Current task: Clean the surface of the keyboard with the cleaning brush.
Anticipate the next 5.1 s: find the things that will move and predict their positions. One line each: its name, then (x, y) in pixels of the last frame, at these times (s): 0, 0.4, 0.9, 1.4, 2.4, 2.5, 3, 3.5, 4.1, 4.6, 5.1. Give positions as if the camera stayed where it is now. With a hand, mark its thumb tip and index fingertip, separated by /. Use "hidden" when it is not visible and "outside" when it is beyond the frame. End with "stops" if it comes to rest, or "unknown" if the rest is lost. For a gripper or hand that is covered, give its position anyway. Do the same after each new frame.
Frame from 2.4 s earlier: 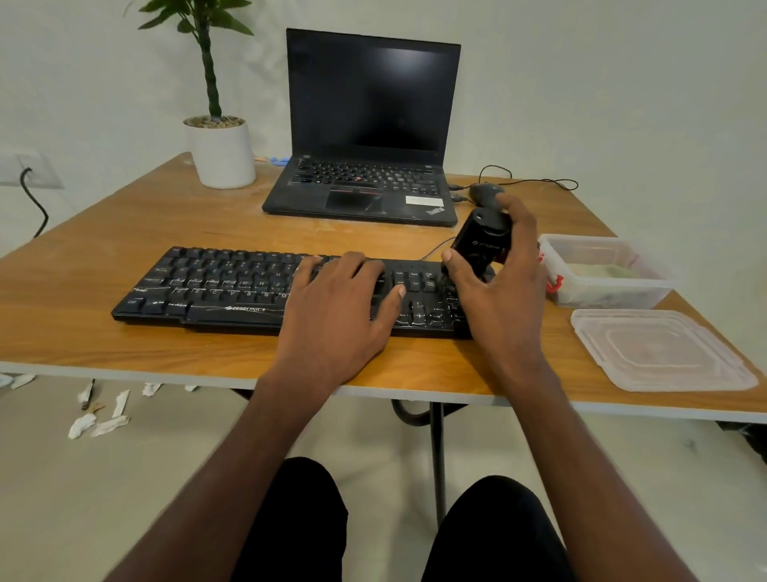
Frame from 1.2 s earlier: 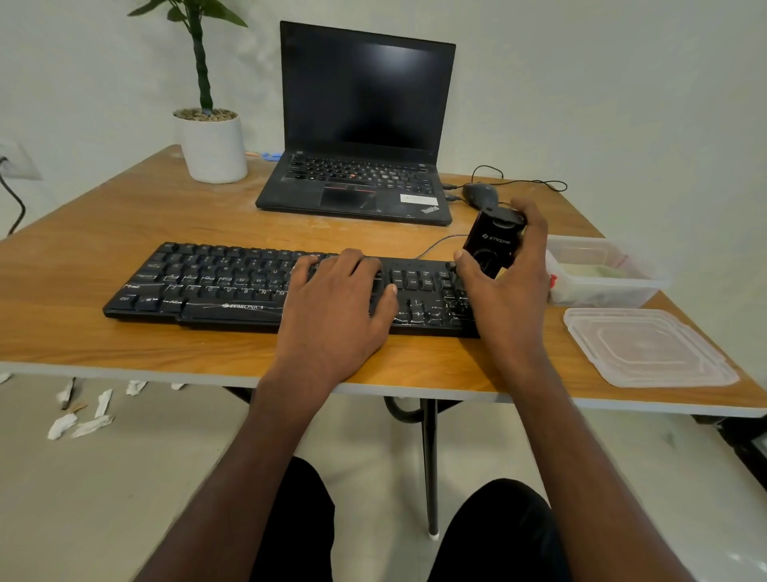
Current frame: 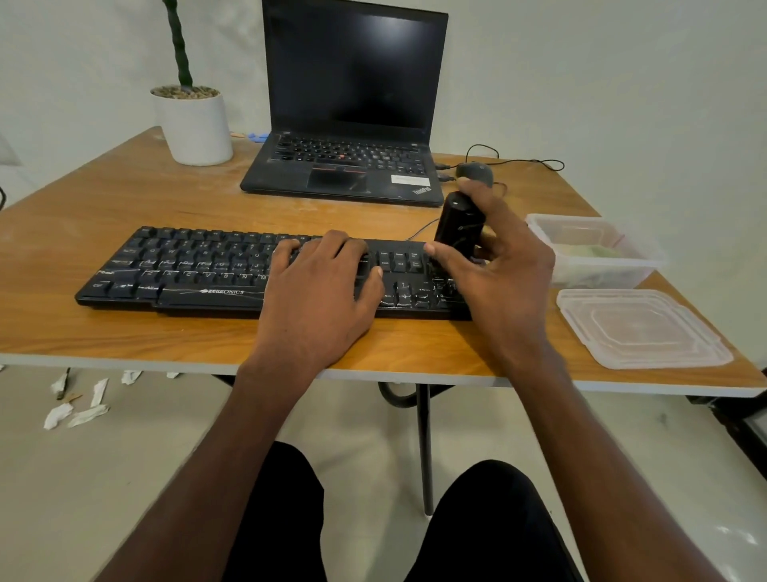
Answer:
black cleaning brush: (457, 230) (486, 226) (466, 227) (516, 220) (510, 228) (519, 231) (512, 237) (508, 235) (492, 229) (508, 230) (484, 225)
right hand: (439, 242)/(478, 180) (458, 232)/(500, 174) (451, 235)/(488, 179) (487, 223)/(536, 175) (489, 231)/(519, 188) (497, 233)/(523, 191) (492, 243)/(508, 204) (493, 240)/(512, 200) (477, 227)/(503, 183) (483, 226)/(517, 188) (462, 223)/(498, 184)

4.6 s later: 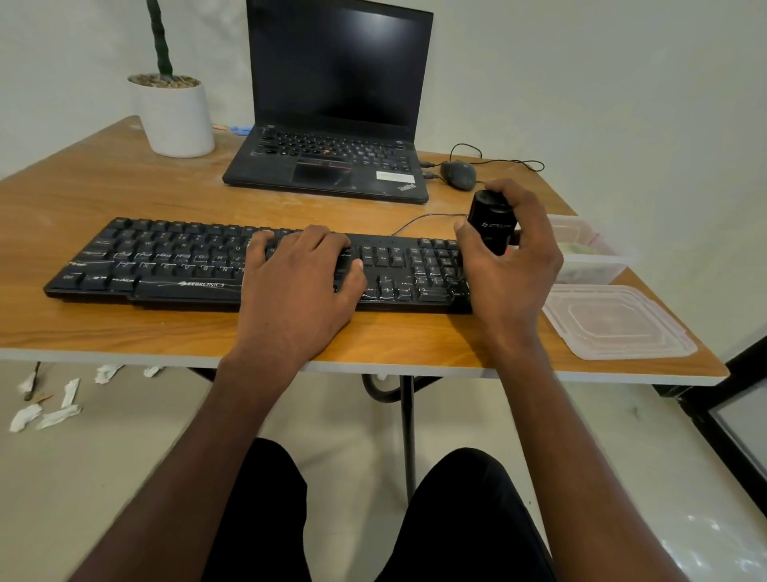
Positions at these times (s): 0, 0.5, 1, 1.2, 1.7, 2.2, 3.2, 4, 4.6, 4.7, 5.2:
black cleaning brush: (489, 224) (466, 220) (453, 220) (384, 189) (250, 200) (74, 187) (94, 195) (132, 196) (198, 204) (174, 196) (200, 202)
left hand: (355, 259)/(344, 243) (360, 257)/(344, 243) (112, 219)/(96, 192) (132, 267)/(123, 212) (120, 318)/(120, 204) (125, 314)/(103, 189) (125, 314)/(110, 195) (123, 315)/(116, 203) stops
right hand: (466, 221)/(498, 184) (445, 217)/(480, 180) (429, 217)/(474, 175) (357, 190)/(394, 146) (210, 181)/(239, 139) (23, 165)/(40, 117) (50, 185)/(44, 133) (104, 203)/(87, 142) (178, 224)/(137, 180) (138, 211)/(111, 159) (174, 208)/(155, 167)

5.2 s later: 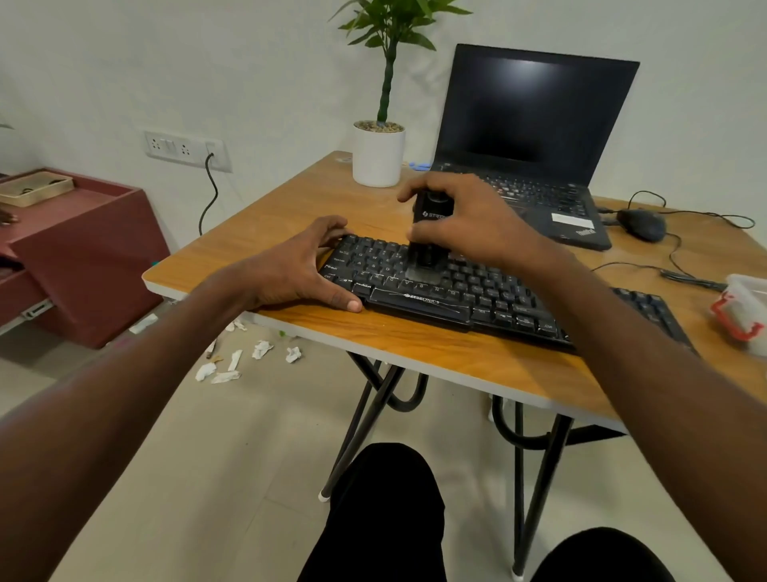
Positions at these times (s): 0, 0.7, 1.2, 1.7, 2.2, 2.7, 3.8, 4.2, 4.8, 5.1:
black cleaning brush: (430, 230) (364, 222) (396, 235) (362, 225) (383, 221) (458, 242) (518, 250) (509, 245) (526, 246) (547, 248)
left hand: (354, 311)/(352, 226) (357, 310)/(349, 217) (356, 311)/(349, 220) (348, 308)/(345, 214) (346, 307)/(350, 227) (345, 307)/(352, 229) (345, 305)/(354, 233) (411, 270)/(387, 225) (449, 271)/(449, 264) (447, 270)/(447, 259)
right hand: (411, 233)/(403, 200) (348, 232)/(338, 201) (372, 237)/(357, 214) (330, 223)/(335, 192) (369, 224)/(362, 208) (432, 225)/(429, 217) (488, 239)/(489, 229) (480, 235)/(508, 202) (503, 244)/(520, 208) (515, 247)/(525, 215)

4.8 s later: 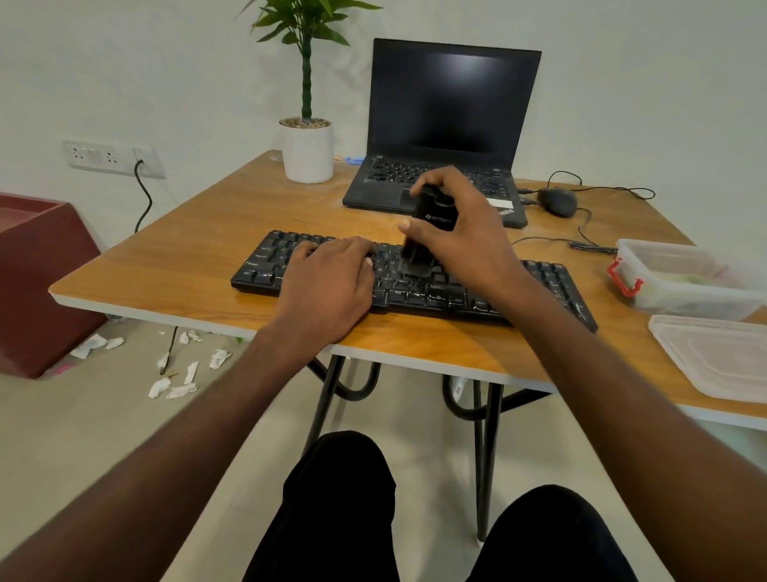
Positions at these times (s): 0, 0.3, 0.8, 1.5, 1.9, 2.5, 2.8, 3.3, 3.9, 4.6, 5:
black cleaning brush: (428, 227) (448, 227) (481, 240) (498, 237) (585, 238) (593, 239) (586, 254) (554, 265) (561, 259) (562, 258) (552, 245)
left hand: (366, 257)/(370, 251) (365, 257)/(368, 246) (362, 257)/(368, 246) (364, 258)/(369, 247) (412, 259)/(409, 255) (466, 276)/(445, 265) stops
right hand: (407, 227)/(419, 192) (419, 228)/(425, 198) (457, 232)/(462, 199) (479, 227)/(496, 193) (571, 223)/(597, 199) (569, 229)/(593, 202) (562, 253)/(590, 220) (542, 261)/(560, 232) (550, 254)/(576, 226) (541, 258)/(562, 223) (525, 234)/(543, 196)

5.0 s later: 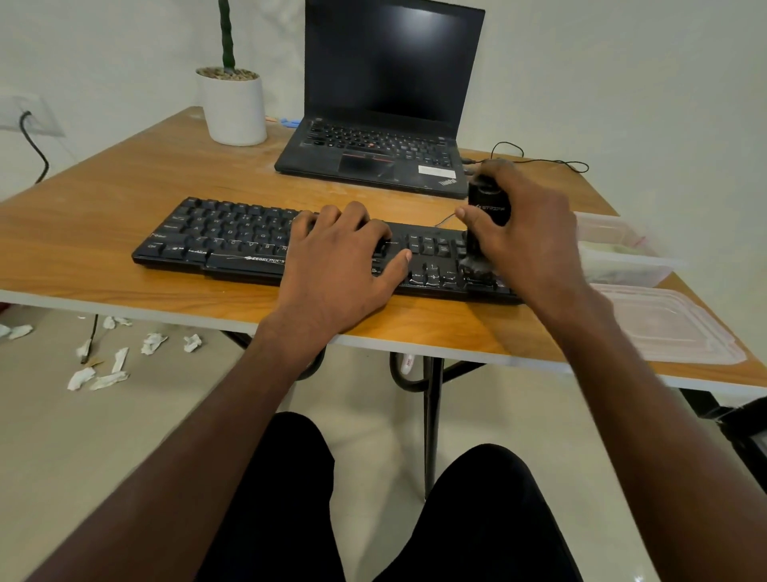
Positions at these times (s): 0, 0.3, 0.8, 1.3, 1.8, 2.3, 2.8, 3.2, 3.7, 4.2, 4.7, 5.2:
black cleaning brush: (485, 214) (468, 207) (530, 216) (503, 225) (525, 216) (484, 220) (519, 210) (504, 225) (519, 224) (484, 218) (470, 210) (529, 219)
right hand: (459, 202)/(477, 161) (447, 205)/(461, 169) (512, 209)/(519, 175) (501, 215)/(508, 184) (513, 208)/(524, 180) (470, 204)/(468, 179) (504, 199)/(504, 174) (495, 216)/(500, 190) (512, 214)/(515, 188) (471, 211)/(475, 184) (450, 212)/(452, 184) (505, 221)/(516, 188)

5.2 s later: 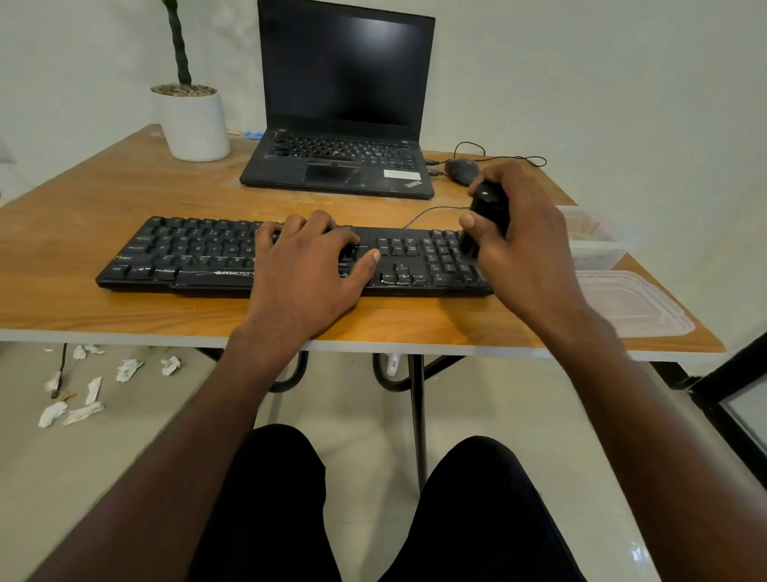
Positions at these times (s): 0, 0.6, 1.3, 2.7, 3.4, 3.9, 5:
black cleaning brush: (485, 215) (513, 241) (501, 231) (461, 232) (439, 229) (424, 223) (412, 247)
left hand: (372, 249)/(351, 239) (372, 249)/(351, 237) (375, 250)/(351, 236) (376, 255)/(352, 239) (376, 252)/(351, 239) (363, 245)/(351, 242) (350, 239)/(341, 251)
right hand: (463, 218)/(471, 186) (496, 241)/(503, 211) (479, 231)/(489, 202) (447, 212)/(441, 191) (427, 226)/(425, 198) (408, 225)/(413, 195) (398, 256)/(397, 225)

